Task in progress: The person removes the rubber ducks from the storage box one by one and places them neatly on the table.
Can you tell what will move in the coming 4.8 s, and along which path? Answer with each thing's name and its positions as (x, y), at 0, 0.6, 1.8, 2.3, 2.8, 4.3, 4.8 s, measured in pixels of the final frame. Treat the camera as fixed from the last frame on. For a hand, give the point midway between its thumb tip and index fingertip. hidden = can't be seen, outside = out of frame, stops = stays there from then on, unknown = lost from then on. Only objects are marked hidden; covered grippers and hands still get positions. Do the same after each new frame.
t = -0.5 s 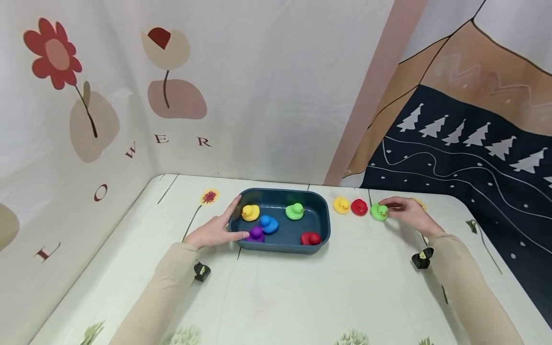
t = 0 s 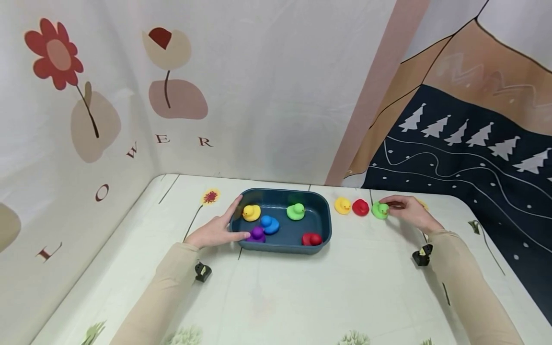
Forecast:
right hand: (376, 207) (376, 201) (342, 204) (325, 206) (307, 210) (287, 210) (281, 215)

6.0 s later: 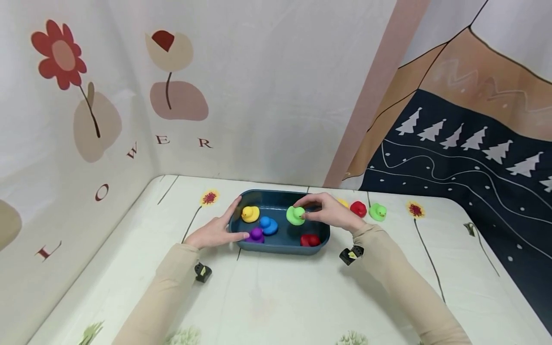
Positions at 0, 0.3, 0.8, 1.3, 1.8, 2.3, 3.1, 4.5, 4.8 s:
green rubber duck: (296, 216) (303, 213) (321, 216) (335, 218) (345, 222) (362, 227) (380, 233) (398, 218) (398, 216)
right hand: (290, 213) (299, 211) (318, 213) (332, 214) (342, 219) (358, 223) (377, 228) (394, 214) (395, 212)

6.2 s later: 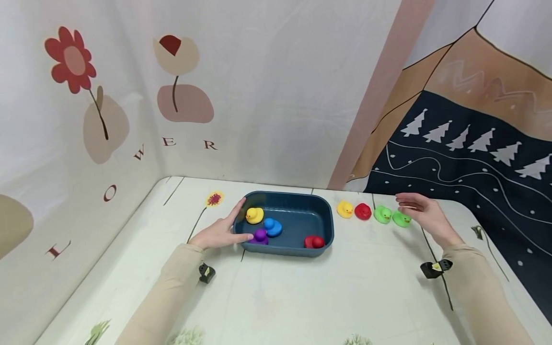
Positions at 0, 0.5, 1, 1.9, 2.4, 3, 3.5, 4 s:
right hand: (391, 202) (369, 209) (346, 218) (315, 236) (309, 239) (306, 241) (304, 238) (305, 234)

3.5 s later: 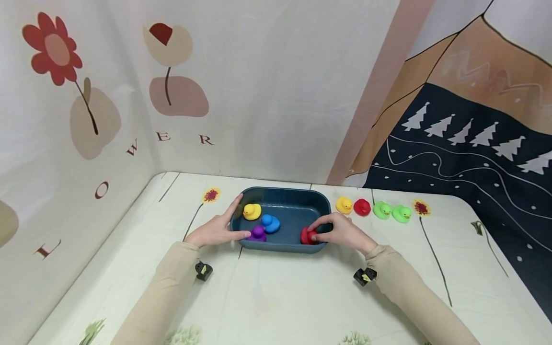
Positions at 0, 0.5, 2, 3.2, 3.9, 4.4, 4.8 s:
red rubber duck: (309, 236) (309, 233) (341, 212) (347, 221) (346, 222) stops
right hand: (303, 236) (303, 231) (337, 210) (342, 218) (341, 219) (345, 213) (345, 207)

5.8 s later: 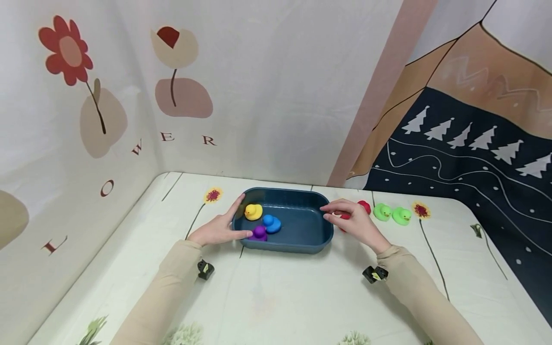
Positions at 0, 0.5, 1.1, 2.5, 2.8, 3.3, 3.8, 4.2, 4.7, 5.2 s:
blue rubber duck: (272, 223) (272, 223) (272, 223) (272, 223) (272, 223) (272, 223) (272, 224) (272, 224) (273, 216) (279, 207)
right hand: (317, 213) (305, 208) (287, 209) (261, 201) (258, 199) (259, 213) (258, 220) (258, 222) (263, 213) (270, 204)

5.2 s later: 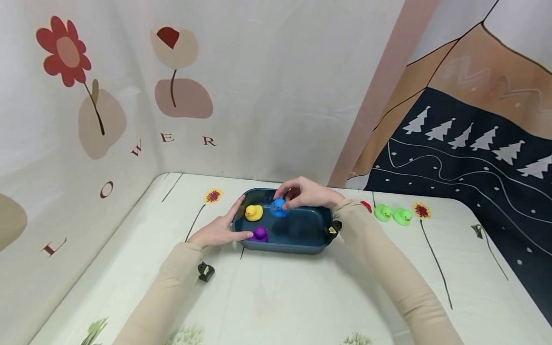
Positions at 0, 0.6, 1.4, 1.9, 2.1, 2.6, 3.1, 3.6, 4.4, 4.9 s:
blue rubber duck: (279, 208) (302, 204) (324, 211) (335, 216) (338, 217) (354, 217) (366, 220) (368, 223) stops
right hand: (271, 205) (295, 200) (318, 207) (330, 211) (334, 213) (349, 214) (360, 218) (364, 222) (362, 224) (362, 219)

